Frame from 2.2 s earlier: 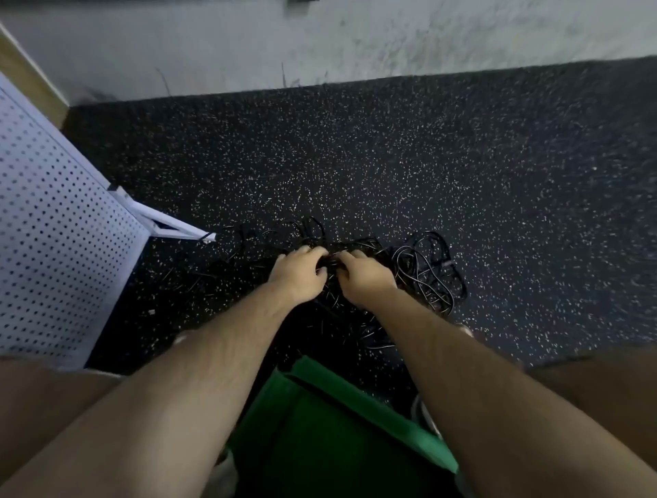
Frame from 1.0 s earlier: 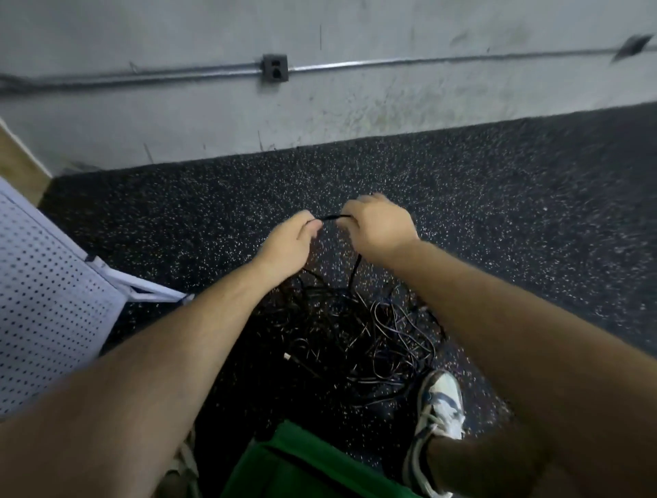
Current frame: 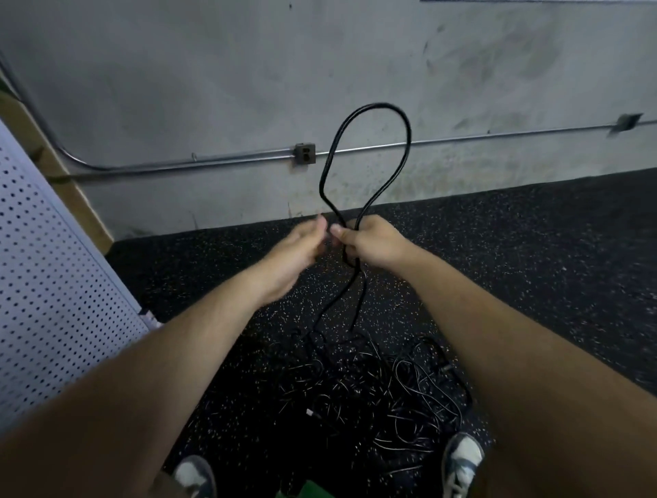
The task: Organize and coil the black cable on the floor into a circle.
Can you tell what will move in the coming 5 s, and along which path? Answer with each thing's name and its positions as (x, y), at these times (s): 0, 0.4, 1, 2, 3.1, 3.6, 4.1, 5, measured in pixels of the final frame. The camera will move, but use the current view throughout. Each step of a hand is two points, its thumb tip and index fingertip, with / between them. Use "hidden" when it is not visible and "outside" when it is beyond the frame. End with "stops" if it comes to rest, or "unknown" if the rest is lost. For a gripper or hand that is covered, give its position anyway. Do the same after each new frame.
black power cable: (354, 221) (355, 207) (350, 240) (336, 219) (344, 216) (342, 222) (359, 227) (341, 223)
left hand: (330, 217)/(323, 220) (373, 252)/(374, 272) (365, 242)/(372, 251) (348, 230)/(341, 219) (351, 223)/(364, 235) (346, 223)/(353, 241) (332, 210)/(343, 223) (272, 171)/(282, 166)
right hand: (332, 226)/(335, 247) (355, 162)/(349, 180) (339, 219)/(348, 235) (337, 198)/(330, 208) (343, 171)/(332, 186) (344, 220)/(347, 232) (370, 187)/(364, 197) (397, 169)/(395, 168)

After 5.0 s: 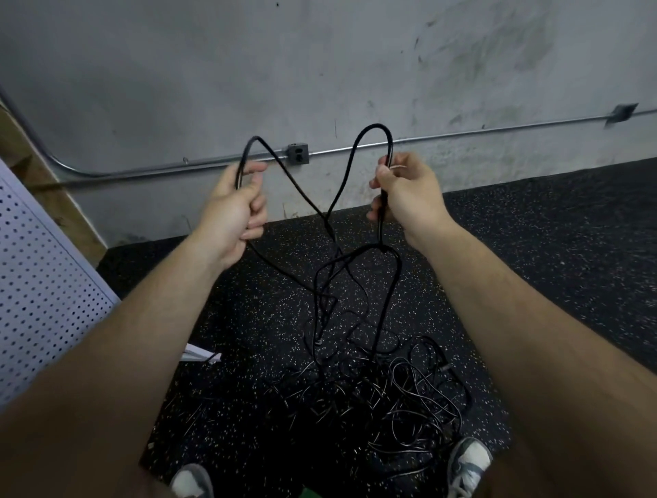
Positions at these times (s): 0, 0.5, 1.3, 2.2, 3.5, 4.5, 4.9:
black power cable: (328, 226) (341, 230) (320, 244) (344, 193) (317, 263) (319, 177) (310, 227)
left hand: (255, 175)/(266, 169) (334, 227)/(334, 205) (311, 196)/(323, 207) (340, 255)/(333, 279) (311, 200)/(325, 218) (308, 217)/(315, 240) (292, 160)/(309, 171)
right hand: (384, 169)/(382, 168) (344, 163)/(347, 161) (315, 273)/(312, 252) (356, 117)/(353, 135) (362, 178)/(352, 179) (331, 150)/(331, 167) (308, 236)/(313, 239)

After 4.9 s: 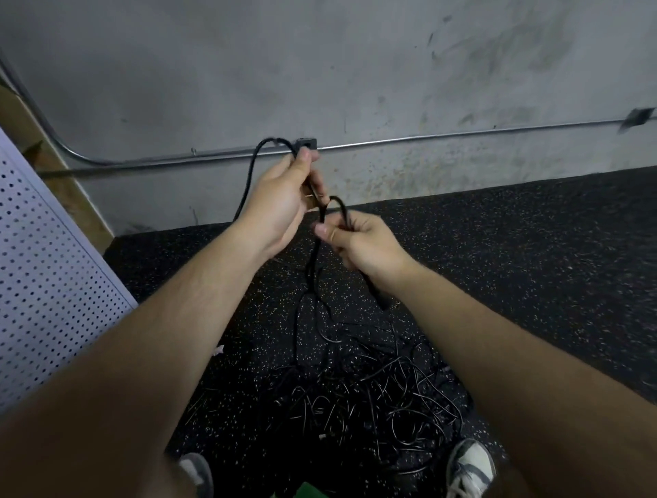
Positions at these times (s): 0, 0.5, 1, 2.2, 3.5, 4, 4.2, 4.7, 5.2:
black power cable: (320, 221) (330, 195) (315, 206) (332, 215) (315, 232) (325, 224) (328, 237) (318, 243) (314, 246)
left hand: (305, 152)/(322, 163) (317, 232)/(329, 239) (294, 164)/(312, 166) (327, 254)/(335, 261) (314, 173)/(323, 175) (308, 213)/(321, 234) (310, 243)/(322, 256) (295, 218)/(312, 224) (322, 230)/(333, 244)
right hand: (318, 229)/(322, 233) (344, 131)/(340, 139) (310, 221)/(308, 237) (337, 157)/(337, 171) (311, 242)/(313, 239) (321, 188)/(318, 207) (331, 192)/(326, 205) (329, 227)/(334, 239) (325, 209)/(329, 221)

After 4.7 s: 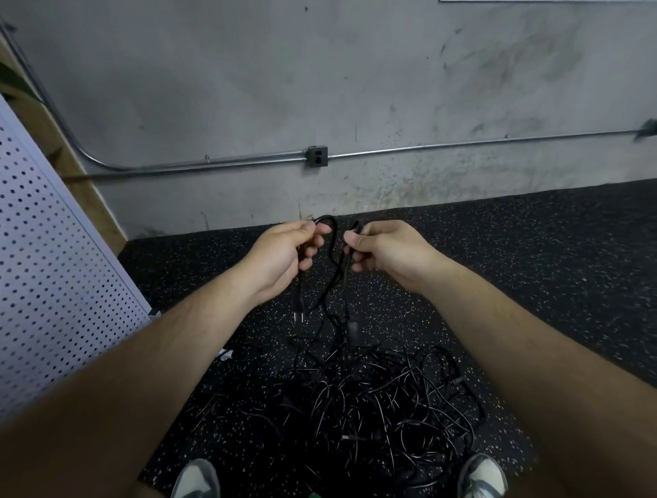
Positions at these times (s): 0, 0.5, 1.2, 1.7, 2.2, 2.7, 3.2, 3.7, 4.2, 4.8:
black power cable: (334, 252) (330, 255) (328, 263) (291, 253) (280, 251) (274, 247) (319, 235) (316, 251) (317, 258) (283, 247)
left hand: (311, 227)/(328, 233) (338, 239)/(349, 253) (340, 219)/(348, 228) (291, 191)/(312, 190) (273, 180)/(283, 152) (274, 191)/(258, 136) (304, 215)/(318, 229) (327, 223)/(317, 263) (335, 187)/(326, 215) (309, 249)/(297, 152)
right hand: (345, 236)/(350, 248) (342, 219)/(346, 230) (325, 216)/(317, 226) (289, 280)/(287, 296) (286, 315)/(289, 319) (292, 326)/(294, 325) (339, 280)/(338, 239) (340, 246)/(327, 180) (298, 243)/(296, 264) (284, 298)/(283, 300)

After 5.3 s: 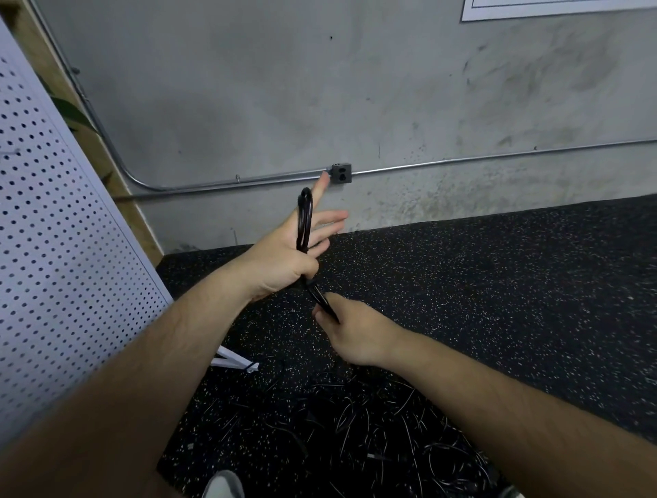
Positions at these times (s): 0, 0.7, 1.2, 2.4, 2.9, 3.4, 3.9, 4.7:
black power cable: (307, 262) (334, 273) (357, 271) (350, 285) (353, 290) (354, 285) (361, 281) (375, 287)
left hand: (301, 278)/(329, 180) (332, 291)/(366, 230) (341, 297)/(344, 299) (352, 316)/(362, 315) (346, 319)/(350, 316) (370, 268)/(364, 301) (364, 314)/(379, 319) (380, 266)/(370, 291)
right hand: (315, 311)/(321, 321) (342, 299)/(355, 309) (384, 279)/(379, 288) (350, 294)/(345, 291) (359, 295)/(350, 288) (362, 272)/(361, 264) (353, 260)/(356, 262) (369, 275)/(375, 280)

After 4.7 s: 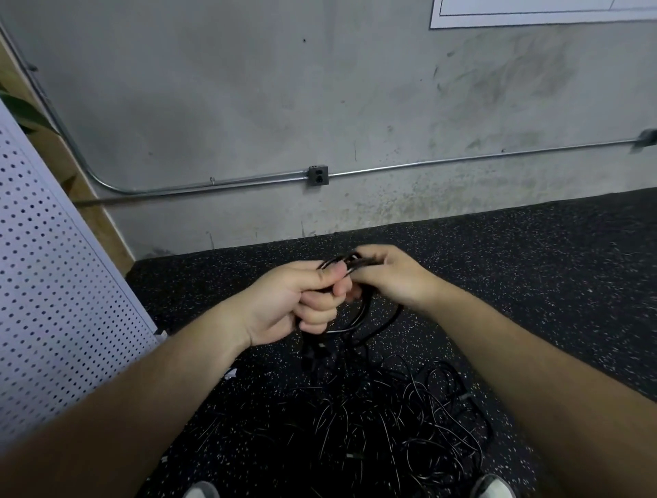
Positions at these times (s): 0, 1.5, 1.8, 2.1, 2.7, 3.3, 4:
black power cable: (344, 287) (302, 274) (299, 283) (316, 261) (320, 263) (299, 257) (273, 241)
left hand: (346, 267)/(337, 292) (311, 202)/(306, 233) (280, 196)/(281, 234) (305, 176)/(311, 220) (315, 206)/(341, 233) (265, 173)/(277, 184) (253, 170)/(272, 185)
right hand: (339, 275)/(345, 281) (280, 307)/(300, 282) (288, 290)/(298, 282) (306, 281)/(306, 274) (314, 287)/(314, 272) (298, 330)/(303, 295) (296, 313)/(306, 318)

